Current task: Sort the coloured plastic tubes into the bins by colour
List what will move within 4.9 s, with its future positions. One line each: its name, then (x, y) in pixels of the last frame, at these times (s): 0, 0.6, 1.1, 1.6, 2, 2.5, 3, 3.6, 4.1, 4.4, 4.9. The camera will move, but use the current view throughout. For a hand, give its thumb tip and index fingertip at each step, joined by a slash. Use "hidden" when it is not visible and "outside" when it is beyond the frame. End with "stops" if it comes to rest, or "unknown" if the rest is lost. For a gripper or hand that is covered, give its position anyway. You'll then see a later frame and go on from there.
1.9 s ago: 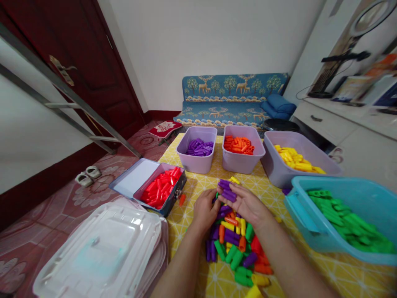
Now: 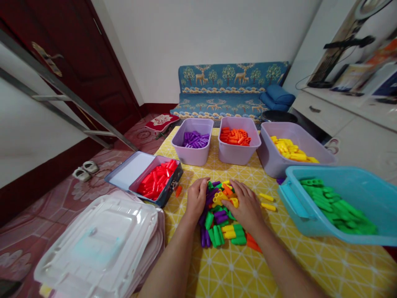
pile of mixed coloured tubes: (223, 215) (227, 213) (232, 211) (233, 205) (231, 202) (228, 209) (228, 209) (235, 215) stops
single orange tube: (179, 190) (179, 190) (179, 190) hidden hidden hidden (193, 186) (226, 194) (227, 185) stops
left hand: (206, 180)/(211, 179) (195, 212)/(188, 197) (212, 179)/(216, 178) (202, 150)/(207, 148) (200, 186)/(203, 180) (195, 191)/(195, 180) (197, 185)/(198, 180) (230, 199)/(230, 180) (227, 191)/(226, 181) (225, 186)/(226, 183) (224, 186)/(225, 183)
right hand: (224, 200)/(230, 181) (253, 196)/(249, 185) (250, 196)/(246, 186) (212, 237)/(207, 224) (213, 220)/(209, 216) (245, 197)/(247, 186) (246, 197)/(246, 188) (244, 199)/(244, 187) (243, 196)/(242, 187) (246, 193)/(248, 183) (241, 195)/(241, 184)

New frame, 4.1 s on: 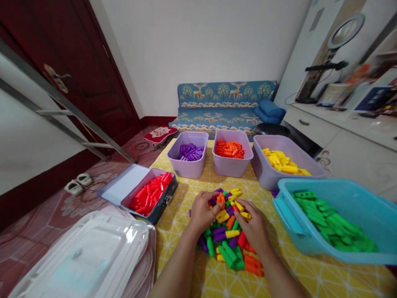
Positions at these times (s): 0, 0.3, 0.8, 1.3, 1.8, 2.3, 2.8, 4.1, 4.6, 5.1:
bunch of green tubes: hidden hidden hidden hidden hidden (225, 195) (225, 200) (227, 202) (223, 195) (320, 184)
left hand: (221, 205)/(220, 195) (219, 200)/(221, 197) (218, 200)/(219, 197) (216, 200)/(219, 198) (213, 196)/(217, 196) (217, 200)/(222, 193) (215, 197)/(221, 203) (220, 202)/(222, 191) (219, 200)/(220, 189) (217, 200)/(221, 195)
right hand: (238, 211)/(236, 201) (240, 207)/(242, 196) (235, 209)/(235, 197) (233, 209)/(234, 199) (233, 203)/(232, 195) (235, 207)/(225, 199) (226, 202)/(225, 200) (230, 207)/(221, 197) (228, 202)/(225, 197) (326, 191)/(315, 186)

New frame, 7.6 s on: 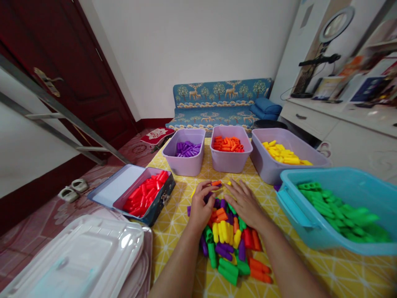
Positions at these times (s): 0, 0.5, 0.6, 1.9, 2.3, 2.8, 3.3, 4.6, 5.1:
few yellow tubes: (232, 202) (232, 200) (235, 199) (220, 192) (222, 195) (264, 160) hidden hidden hidden
few yellow tubes: (250, 213) (250, 213) (250, 213) (250, 213) (250, 213) (250, 213) (248, 211) (221, 200) (263, 162)
right hand: (227, 196)/(224, 185) (243, 202)/(229, 190) (242, 203)/(230, 189) (222, 195)/(221, 188) (218, 198)/(214, 193) (259, 173)/(258, 171) (253, 211)/(245, 202) (217, 205)/(213, 197) (261, 174)/(256, 171)

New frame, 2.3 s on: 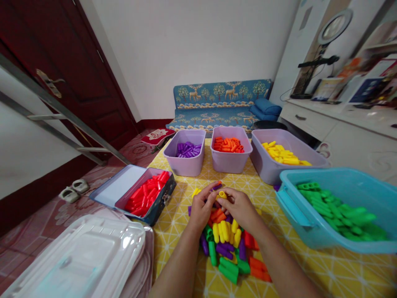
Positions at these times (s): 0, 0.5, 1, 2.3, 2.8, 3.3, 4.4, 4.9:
few yellow tubes: (222, 195) (263, 160) hidden hidden hidden hidden hidden hidden
few yellow tubes: (250, 213) (250, 213) (248, 211) (221, 200) (263, 163) hidden hidden hidden
bunch of yellow tubes: hidden (222, 233) (222, 233) (222, 233) (222, 233) (220, 234) (220, 193) (227, 204)
left hand: (216, 192)/(218, 183) (214, 190)/(218, 184) (215, 192)/(219, 189) (218, 194)/(217, 195) (211, 188)/(217, 193) (209, 188)/(216, 192) (222, 198)/(219, 189) (213, 189)/(218, 192)
right hand: (218, 198)/(215, 193) (259, 173)/(258, 171) (253, 211)/(245, 202) (218, 205)/(214, 197) (260, 174)/(256, 172) (223, 238)/(219, 220) (223, 193)/(222, 191) (232, 204)/(230, 202)

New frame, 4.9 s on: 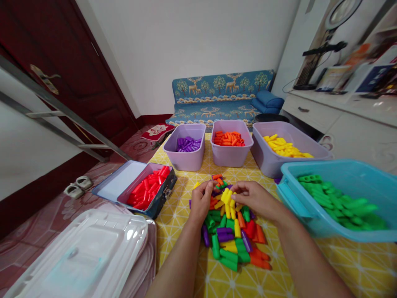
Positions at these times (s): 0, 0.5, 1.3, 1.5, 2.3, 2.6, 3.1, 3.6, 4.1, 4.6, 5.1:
bunch of orange tubes: hidden (220, 181) (220, 181) (224, 184) (227, 188) (229, 189) (228, 186) (228, 185) (220, 186) (223, 186) (224, 188)
left hand: (213, 183)/(218, 185) (208, 184)/(212, 180) (218, 188)/(220, 194) (213, 186)/(215, 183) (218, 196)/(222, 184) (222, 191)/(219, 182) (220, 190)/(219, 185) (225, 195)/(223, 183) (221, 188)/(224, 185) (221, 190)/(223, 189) (219, 188)/(222, 190)
right hand: (232, 197)/(230, 195) (249, 170)/(247, 167) (227, 191)/(225, 190) (225, 186)/(218, 174) (229, 189)/(228, 181) (232, 191)/(228, 185) (228, 189)/(227, 185) (227, 188)/(229, 182) (226, 188)/(225, 182) stops

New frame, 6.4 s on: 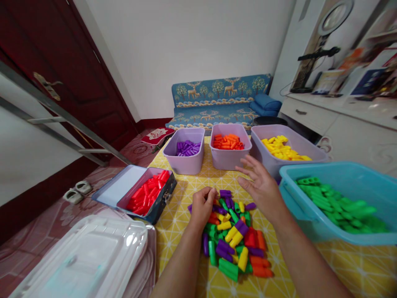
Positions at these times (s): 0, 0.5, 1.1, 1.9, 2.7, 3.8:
few purple tubes: (226, 195) (223, 194) (220, 188) (207, 180) (187, 150) hidden
left hand: (215, 189)/(218, 197) (221, 203)/(223, 186) (217, 193)/(219, 190) (208, 185)/(207, 183) (188, 154)/(185, 154) (228, 212)/(225, 190)
right hand: (239, 177)/(242, 158) (230, 205)/(224, 190) (225, 192)/(224, 185) (225, 196)/(222, 188) (225, 197)/(221, 190) (224, 191)/(222, 182)

